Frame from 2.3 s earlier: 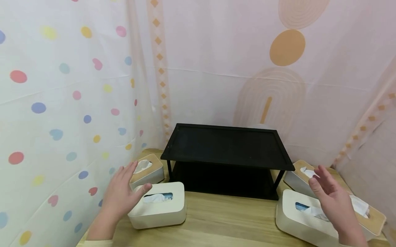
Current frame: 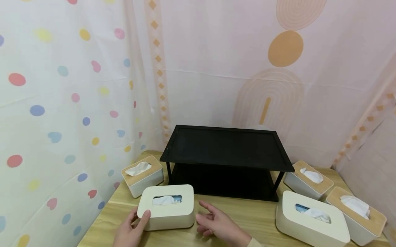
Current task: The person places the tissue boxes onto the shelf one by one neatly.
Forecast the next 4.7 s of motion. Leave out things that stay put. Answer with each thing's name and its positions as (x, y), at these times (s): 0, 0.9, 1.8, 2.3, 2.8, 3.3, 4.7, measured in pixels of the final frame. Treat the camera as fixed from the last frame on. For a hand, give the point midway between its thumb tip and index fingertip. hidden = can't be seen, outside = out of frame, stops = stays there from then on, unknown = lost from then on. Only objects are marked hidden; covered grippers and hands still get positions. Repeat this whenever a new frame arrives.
cream tissue box: (166, 207) (182, 204) (188, 199) (195, 188) (195, 185) (195, 180) (192, 176)
left hand: (138, 205) (151, 203) (157, 198) (165, 185) (167, 187) (167, 182) (162, 177)
right hand: (189, 206) (200, 204) (204, 199) (209, 191) (207, 185) (205, 177) (202, 172)

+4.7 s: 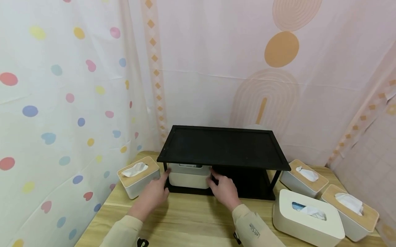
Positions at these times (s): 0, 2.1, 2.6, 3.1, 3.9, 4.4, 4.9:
cream tissue box: (308, 217) hidden (279, 213) (250, 210) (231, 206) stops
left hand: (159, 177) (256, 228) unknown

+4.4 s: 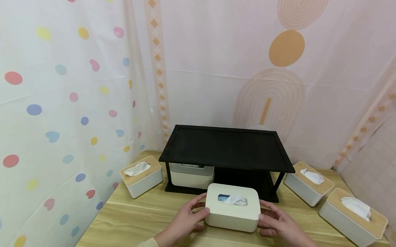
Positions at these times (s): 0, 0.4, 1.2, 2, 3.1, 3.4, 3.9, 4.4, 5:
cream tissue box: (233, 207) (233, 207) (239, 194) (239, 186) (238, 184) stops
left hand: (199, 199) (201, 198) (208, 192) (211, 180) (210, 177) (210, 175) (211, 174) stops
right hand: (250, 205) (250, 204) (251, 198) (249, 185) (249, 181) (248, 180) (248, 178) stops

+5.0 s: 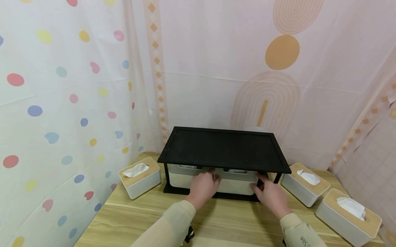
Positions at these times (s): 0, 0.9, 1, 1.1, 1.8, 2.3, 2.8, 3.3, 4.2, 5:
white tissue box with wooden lid: (140, 177) (140, 177) (140, 177) (140, 177) (140, 177) (140, 177) (140, 177) (140, 177) (154, 207) (214, 212)
left hand: (209, 173) (208, 174) (208, 174) (208, 174) (193, 186) (148, 192) (122, 178) (124, 176) (138, 203) (189, 206)
right hand: (243, 179) (243, 179) (243, 179) (243, 179) (241, 186) (224, 199) (216, 204) (210, 207) (199, 214) (225, 209)

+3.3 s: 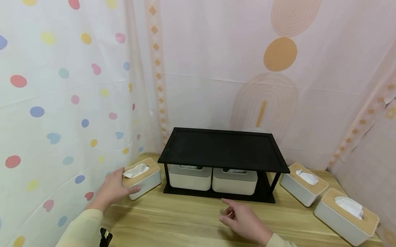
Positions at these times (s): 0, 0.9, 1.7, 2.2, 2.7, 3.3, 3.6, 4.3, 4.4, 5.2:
white tissue box with wooden lid: (140, 178) (155, 207) (214, 212) (215, 210) (214, 210) (214, 211) (214, 211) (212, 204) (211, 202) (202, 175)
left hand: (124, 176) (139, 203) (189, 206) (187, 207) (186, 206) (186, 206) (185, 206) (182, 200) (182, 198) (171, 177)
right hand: (210, 207) (199, 214) (225, 208) (227, 206) (225, 203) (226, 203) (226, 203) (225, 197) (224, 195) (217, 173)

